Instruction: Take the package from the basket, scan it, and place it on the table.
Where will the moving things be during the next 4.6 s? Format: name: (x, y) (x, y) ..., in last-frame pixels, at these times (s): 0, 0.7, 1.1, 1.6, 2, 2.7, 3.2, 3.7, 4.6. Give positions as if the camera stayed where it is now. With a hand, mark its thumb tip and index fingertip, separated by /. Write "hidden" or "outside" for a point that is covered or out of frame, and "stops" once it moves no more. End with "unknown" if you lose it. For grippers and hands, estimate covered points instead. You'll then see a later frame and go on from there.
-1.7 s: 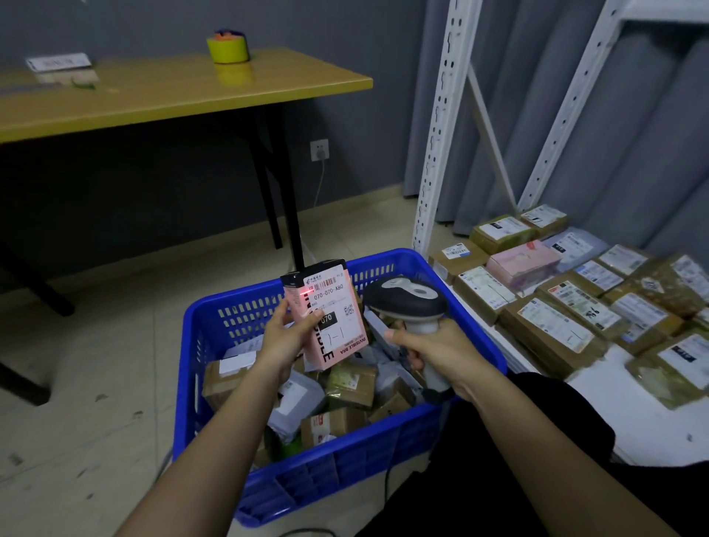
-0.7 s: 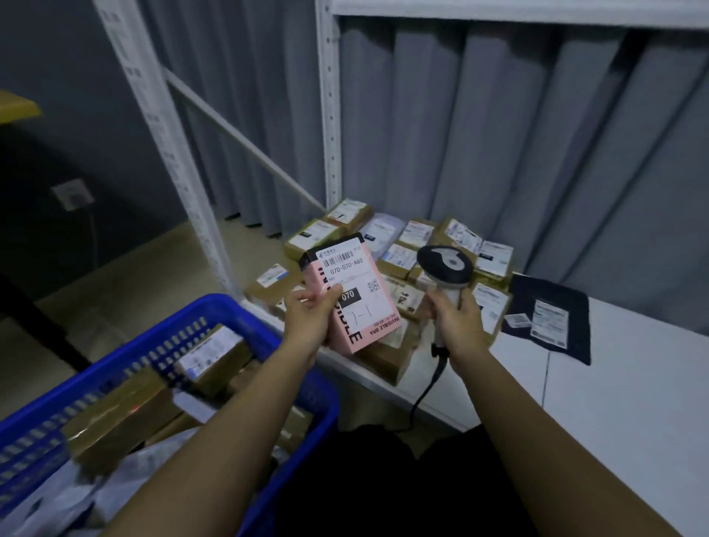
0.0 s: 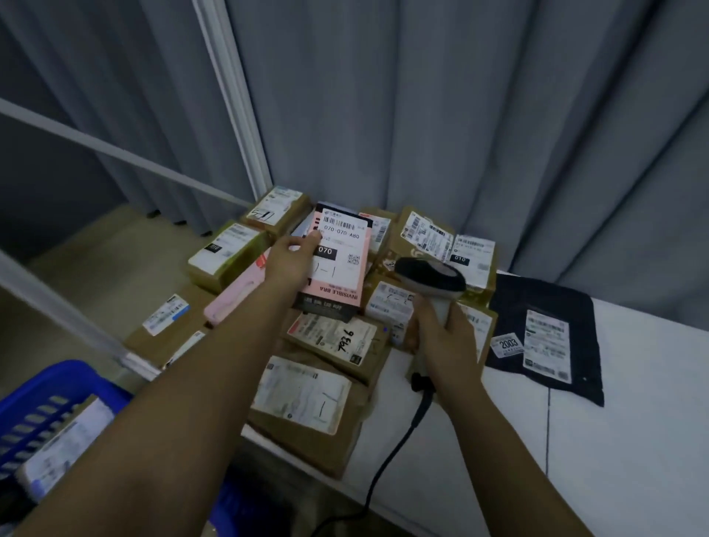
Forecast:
handheld barcode scanner: (432, 288) (430, 277) (384, 297) (87, 500) outside outside outside outside outside
pink and black box: (336, 261) (358, 232) stops
left hand: (315, 230)/(308, 241) (346, 206)/(341, 213) (313, 253)/(310, 235) (15, 516)/(12, 462) outside outside outside outside outside
right hand: (422, 294)/(420, 300) (421, 285)/(421, 281) (373, 308)/(370, 314) outside/(93, 521) outside outside outside outside outside

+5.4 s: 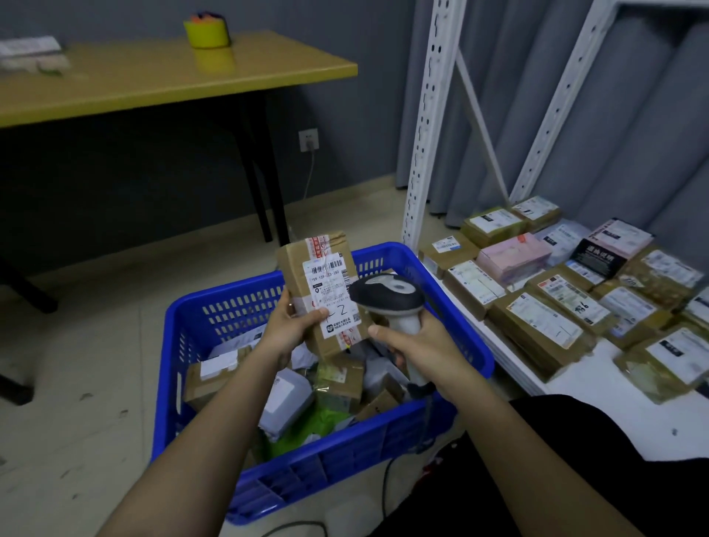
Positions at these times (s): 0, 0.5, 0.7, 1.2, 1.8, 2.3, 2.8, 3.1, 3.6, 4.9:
handheld barcode scanner: (390, 303) (412, 296) (421, 292) (534, 253) (669, 314) (685, 314) (640, 296) (574, 282) (365, 323) (361, 308)
cardboard box with red-printed tape, marked 1-2: (325, 293) (332, 292) (340, 288) (424, 266) (570, 290) (578, 277) stops
worn cardboard box with 010 label: (214, 379) (214, 379) (214, 379) (214, 379) (214, 379) (214, 379) (214, 379) (214, 379) (214, 379) (296, 319)
left hand: (327, 313)/(310, 286) (333, 312)/(317, 282) (341, 310)/(325, 280) (434, 284)/(407, 255) (574, 275)/(548, 269) (594, 273)/(576, 251) (573, 278)/(572, 262) (498, 280)/(509, 277) (294, 344)/(297, 340) (294, 346)/(265, 300)
right hand: (372, 327)/(385, 313) (389, 319)/(398, 328) (397, 316)/(409, 323) (517, 270)/(533, 251) (654, 321)/(652, 319) (664, 322)/(663, 323) (626, 302)/(624, 299) (556, 295)/(558, 292) (355, 340)/(357, 337) (341, 325)/(348, 322)

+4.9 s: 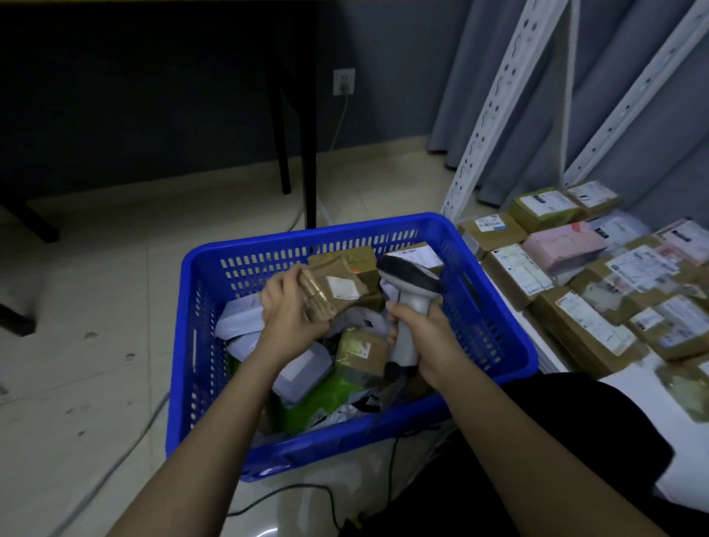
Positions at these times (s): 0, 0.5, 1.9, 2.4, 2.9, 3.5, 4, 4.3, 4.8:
handheld barcode scanner: (411, 288) (519, 260) (475, 239) (501, 238) outside outside outside outside outside
worn cardboard box with 010 label: (329, 289) (413, 243) (363, 222) (364, 216) (528, 219) (637, 212) (636, 194) (646, 214) (635, 217)
left hand: (330, 321)/(302, 265) (415, 310)/(448, 259) (355, 230)/(327, 219) (356, 226)/(327, 216) (535, 227)/(509, 243) (658, 207)/(632, 228) (655, 180)/(629, 199) (646, 194)/(622, 202) (675, 198)/(680, 198)
right hand: (387, 305)/(392, 302) (488, 236)/(482, 249) (446, 273)/(464, 266) (462, 268)/(479, 278) (675, 231)/(690, 243) outside outside outside outside

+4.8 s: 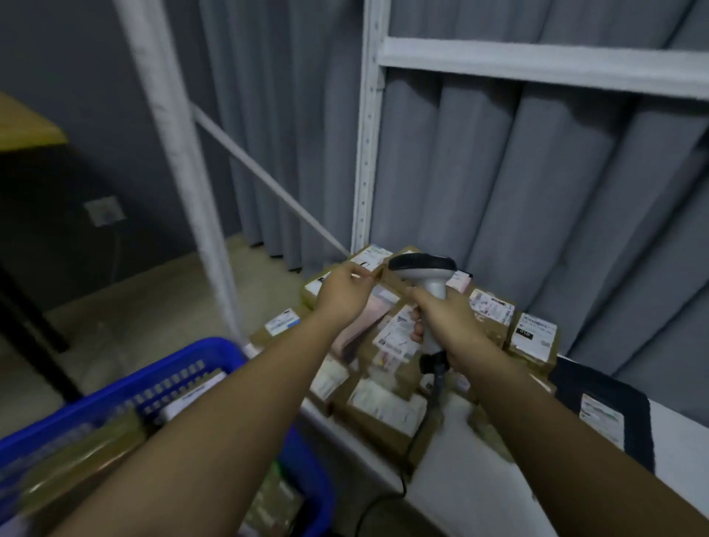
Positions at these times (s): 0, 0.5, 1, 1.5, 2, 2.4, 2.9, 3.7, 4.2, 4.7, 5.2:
handheld barcode scanner: (424, 275) (62, 477) outside (216, 471) (237, 464) (251, 461) (203, 456) (132, 498) (148, 503) (231, 427) (453, 370)
grey mailer bag with 231 label: (126, 523) (126, 523) (126, 523) (158, 480) (165, 490) (144, 491) outside (73, 488) (82, 465) (149, 422) (365, 354)
left hand: (373, 278)/(373, 279) outside outside (186, 483)/(164, 497) (155, 516)/(144, 522) outside (7, 527)/(26, 517) outside/(10, 518) (16, 531)/(13, 496) (86, 486)/(81, 451) (336, 387)/(313, 361)
right hand: (407, 288)/(411, 300) (41, 501)/(55, 508) outside (207, 488)/(217, 477) (226, 480)/(236, 472) (216, 497)/(250, 466) (145, 513)/(190, 466) outside/(133, 517) outside (191, 477)/(221, 467) (408, 389)/(425, 385)

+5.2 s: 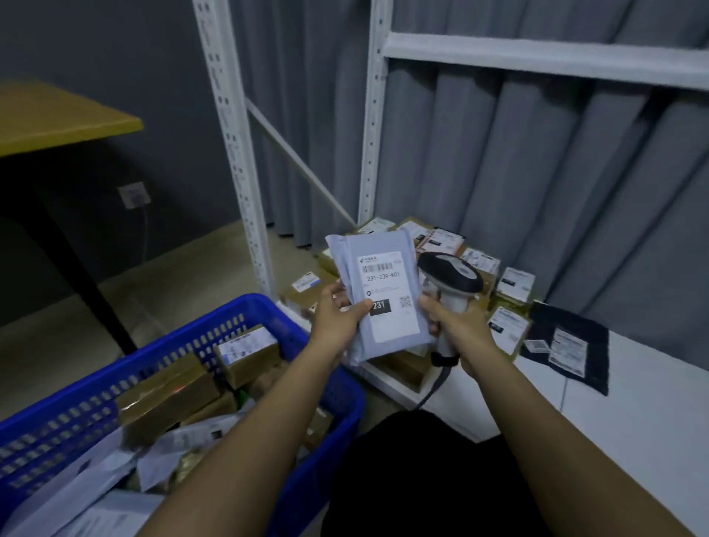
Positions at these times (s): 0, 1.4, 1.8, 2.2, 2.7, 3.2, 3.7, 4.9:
handheld barcode scanner: (450, 282) (664, 363) (601, 336) (464, 326) (316, 365) (280, 385) (298, 370) (415, 319)
grey mailer bag with 231 label: (380, 293) (564, 333) (558, 330) stops
small flat cardboard box marked 4-2: (261, 488) (261, 488) (261, 488) (261, 488) (261, 488) (269, 471) (255, 442) (346, 334)
left hand: (368, 300)/(348, 286) (559, 322)/(550, 315) (526, 317)/(530, 310) (417, 325)/(430, 325) (267, 435)/(263, 435) (282, 482)/(273, 478) (251, 430)/(233, 428) (338, 340)/(325, 334)
right hand: (419, 297)/(431, 297) (628, 364)/(644, 369) (573, 341)/(585, 344) (445, 337)/(453, 339) (309, 388)/(318, 378) (280, 409)/(287, 399) (293, 392)/(302, 381) (398, 334)/(408, 344)

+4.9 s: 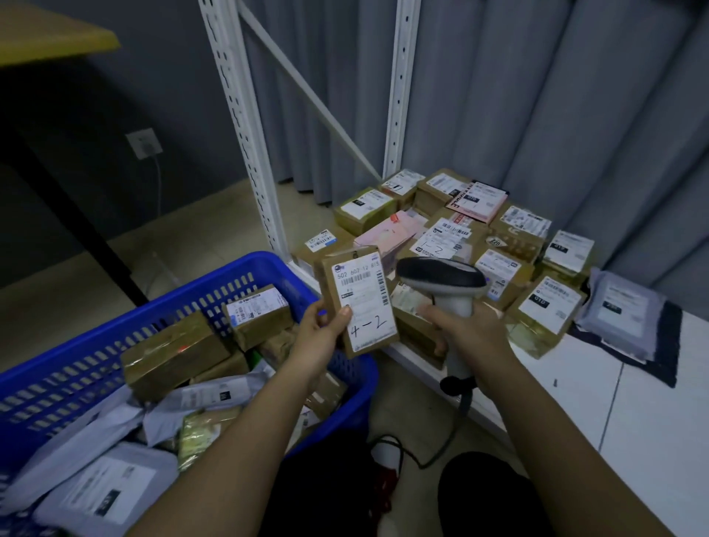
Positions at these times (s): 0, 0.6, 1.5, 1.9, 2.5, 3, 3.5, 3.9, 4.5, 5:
handheld barcode scanner: (444, 288) (456, 302) (698, 370) outside outside (708, 395) (602, 325) (306, 325) (243, 358) (251, 341)
small flat cardboard box marked 4-2: (360, 301) (358, 304) (576, 334) (612, 361) (591, 369) (581, 345) (589, 349) stops
small box with shiny yellow tape: (207, 436) (207, 436) (207, 436) (207, 436) (207, 436) (207, 436) (207, 436) (207, 436) (222, 435) (221, 423)
left hand: (348, 308)/(335, 299) (348, 310)/(329, 300) (571, 329)/(551, 335) (608, 358)/(596, 340) (601, 414)/(584, 383) (553, 390)/(568, 358) (505, 322)/(512, 317) (276, 370)/(282, 368) (229, 462)/(199, 413) (225, 451)/(195, 410)
right hand: (421, 305)/(434, 319) (433, 325)/(452, 334) (626, 377)/(644, 377) (672, 395)/(688, 406) (685, 408)/(703, 420) (658, 392)/(678, 404) (578, 333)/(585, 322) (290, 349)/(294, 350) (230, 376)/(237, 372) (238, 359)/(244, 356)

